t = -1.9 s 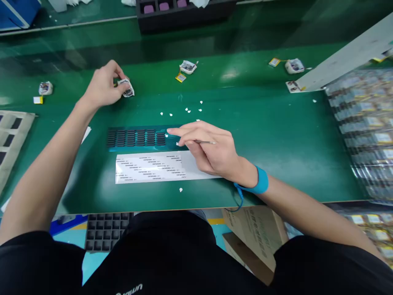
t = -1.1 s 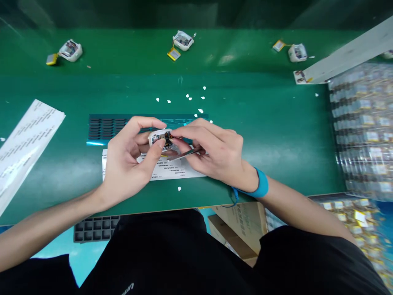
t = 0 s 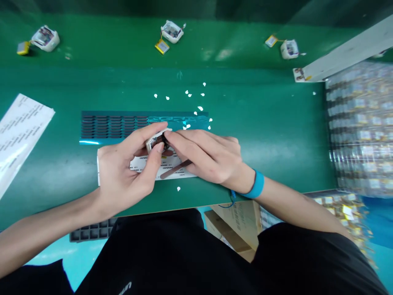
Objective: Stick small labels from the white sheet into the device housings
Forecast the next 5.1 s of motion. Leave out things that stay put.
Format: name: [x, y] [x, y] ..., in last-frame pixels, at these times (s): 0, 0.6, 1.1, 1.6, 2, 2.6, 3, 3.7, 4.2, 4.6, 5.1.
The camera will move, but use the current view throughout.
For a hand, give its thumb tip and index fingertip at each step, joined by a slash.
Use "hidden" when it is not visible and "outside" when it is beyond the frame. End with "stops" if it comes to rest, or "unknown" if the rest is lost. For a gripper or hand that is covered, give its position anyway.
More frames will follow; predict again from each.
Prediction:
metal tweezers: [177, 168] [179, 171] [180, 170] [187, 164] [187, 163] [186, 174] [189, 179] [228, 114] [197, 128] [202, 126] [213, 115]
white device housing with yellow battery: [159, 142] [159, 144] [152, 142] [159, 151] [160, 155] [162, 153] [160, 153] [159, 159] [159, 162] [157, 163] [169, 160]
left hand: [160, 144]/[169, 126] [162, 145]/[175, 130] [161, 134]/[165, 136] [166, 146]/[170, 147] [169, 148]/[170, 149] [170, 148]/[160, 145] [168, 149]/[158, 155] [170, 158]/[173, 160] [166, 160]/[174, 165] [165, 162]/[175, 166] [174, 171]/[187, 163]
right hand: [183, 145]/[169, 135] [178, 146]/[169, 137] [179, 145]/[167, 138] [186, 136]/[172, 143] [191, 129]/[174, 128] [184, 147]/[168, 140] [180, 149]/[163, 146] [205, 104]/[192, 143] [175, 130]/[186, 155] [188, 140]/[188, 151] [180, 125]/[191, 142]

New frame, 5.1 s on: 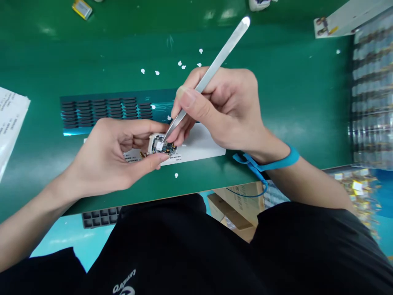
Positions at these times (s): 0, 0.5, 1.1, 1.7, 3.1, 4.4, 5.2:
metal tweezers: [206, 79] [202, 79] [204, 82] [193, 89] [202, 103] [196, 157] [199, 142]
white device housing with yellow battery: [161, 145] [162, 144] [163, 144] [123, 111] hidden [110, 106] [108, 97]
left hand: [169, 157]/[181, 146] [169, 156]/[181, 147] [169, 155]/[181, 148] [128, 119]/[128, 110] [99, 83]/[113, 84] [137, 114]/[123, 124] [140, 107]/[127, 96]
right hand: [167, 99]/[183, 120] [162, 110]/[175, 122] [153, 112]/[180, 125] [154, 107]/[158, 110] [178, 101]/[151, 82] [171, 142]/[151, 154] [171, 133]/[142, 139]

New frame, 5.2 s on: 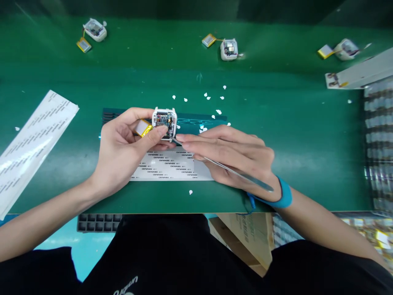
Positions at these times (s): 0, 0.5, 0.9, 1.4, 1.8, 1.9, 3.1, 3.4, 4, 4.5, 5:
metal tweezers: [222, 166] [218, 163] [210, 165] [213, 138] [209, 177] [211, 181] [204, 168] [203, 182] [218, 161] [266, 127] [225, 139]
white device housing with yellow battery: [164, 124] [62, 36] [46, 40] [46, 40] [46, 40] [46, 40] hidden hidden hidden hidden hidden
white device housing with yellow battery: [95, 30] [95, 30] [88, 28] [190, 146] [181, 150] [180, 151] [176, 156] [176, 155] [178, 159] stops
left hand: [172, 127]/[162, 117] [78, 47]/[68, 59] [105, 40]/[89, 38] [199, 142]/[182, 132] [184, 153]/[194, 139] [183, 153]/[195, 139] [185, 148]/[183, 142] [186, 150]/[178, 145] [186, 155]/[180, 155] [188, 157]/[191, 159] [183, 158]/[185, 160]
right hand: [195, 153]/[172, 155] [194, 147]/[179, 147] [192, 151]/[183, 148] [194, 143]/[195, 132] [197, 145]/[189, 144] [197, 147]/[188, 148] [204, 138]/[184, 132] [194, 152]/[184, 149] [182, 154]/[182, 153] [265, 114]/[209, 137] [195, 129]/[205, 166]

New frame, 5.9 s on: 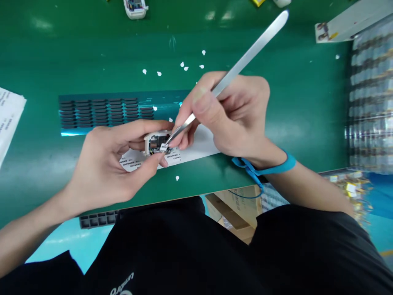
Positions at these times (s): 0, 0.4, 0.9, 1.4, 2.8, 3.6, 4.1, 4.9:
metal tweezers: [226, 80] [216, 85] [214, 87] [217, 89] [187, 107] [211, 116] [188, 160] [195, 163]
white device housing with yellow battery: [158, 144] [164, 147] [162, 147] [164, 146] [143, 129] [103, 79] [121, 104] [131, 111]
left hand: [164, 154]/[179, 133] [170, 161]/[188, 143] [169, 160]/[187, 146] [172, 155]/[193, 138] [134, 122]/[148, 121] [103, 76]/[107, 84] [132, 105]/[109, 118] [141, 113]/[127, 121]
right hand: [179, 95]/[181, 124] [167, 111]/[174, 132] [166, 112]/[172, 134] [172, 98]/[174, 135] [165, 111]/[154, 111] [186, 104]/[153, 79] [167, 142]/[149, 142] [166, 142]/[145, 144]

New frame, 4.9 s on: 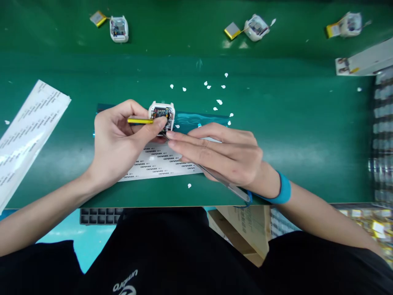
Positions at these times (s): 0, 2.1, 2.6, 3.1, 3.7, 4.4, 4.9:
metal tweezers: [212, 172] [205, 166] [226, 130] [208, 131] [203, 133] [200, 138] [196, 134]
white device housing with yellow battery: [161, 119] hidden [45, 5] stops
white device housing with yellow battery: [119, 29] hidden [162, 116] [173, 135] [168, 140] [170, 148] [169, 144]
right hand: [185, 150]/[167, 149] [182, 156]/[172, 141] [213, 123]/[194, 123] [183, 137]/[188, 131] [182, 140]/[181, 130] [187, 138]/[184, 137] [189, 135]/[180, 130]

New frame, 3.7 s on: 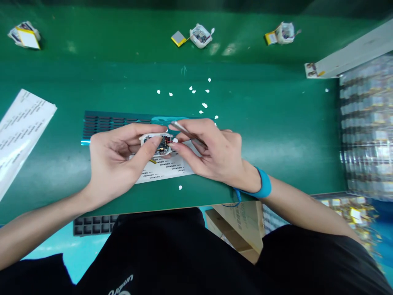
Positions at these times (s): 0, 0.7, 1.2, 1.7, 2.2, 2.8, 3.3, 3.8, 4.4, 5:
metal tweezers: [190, 136] [187, 141] [183, 138] [190, 137] [195, 129] [175, 160] [188, 136] [206, 109] [208, 109] [201, 113]
white device housing with yellow battery: [156, 144] [158, 153] [157, 148] [156, 149] [154, 146] [161, 153] [160, 155] [173, 168] [169, 174] [167, 169]
left hand: [163, 137]/[170, 132] [174, 150]/[175, 143] [170, 141]/[174, 139] [168, 143]/[173, 141] [165, 140]/[169, 140] [165, 156]/[164, 148] [166, 155]/[165, 151] [177, 172]/[183, 172] [167, 176]/[181, 174] [166, 171]/[180, 168]
right hand: [171, 143]/[169, 134] [176, 142]/[173, 141] [177, 139]/[168, 135] [173, 144]/[171, 140] [182, 132]/[172, 130] [180, 151]/[169, 144] [162, 151]/[175, 155] [193, 116]/[200, 142] [189, 104]/[194, 127] [181, 116]/[189, 132]

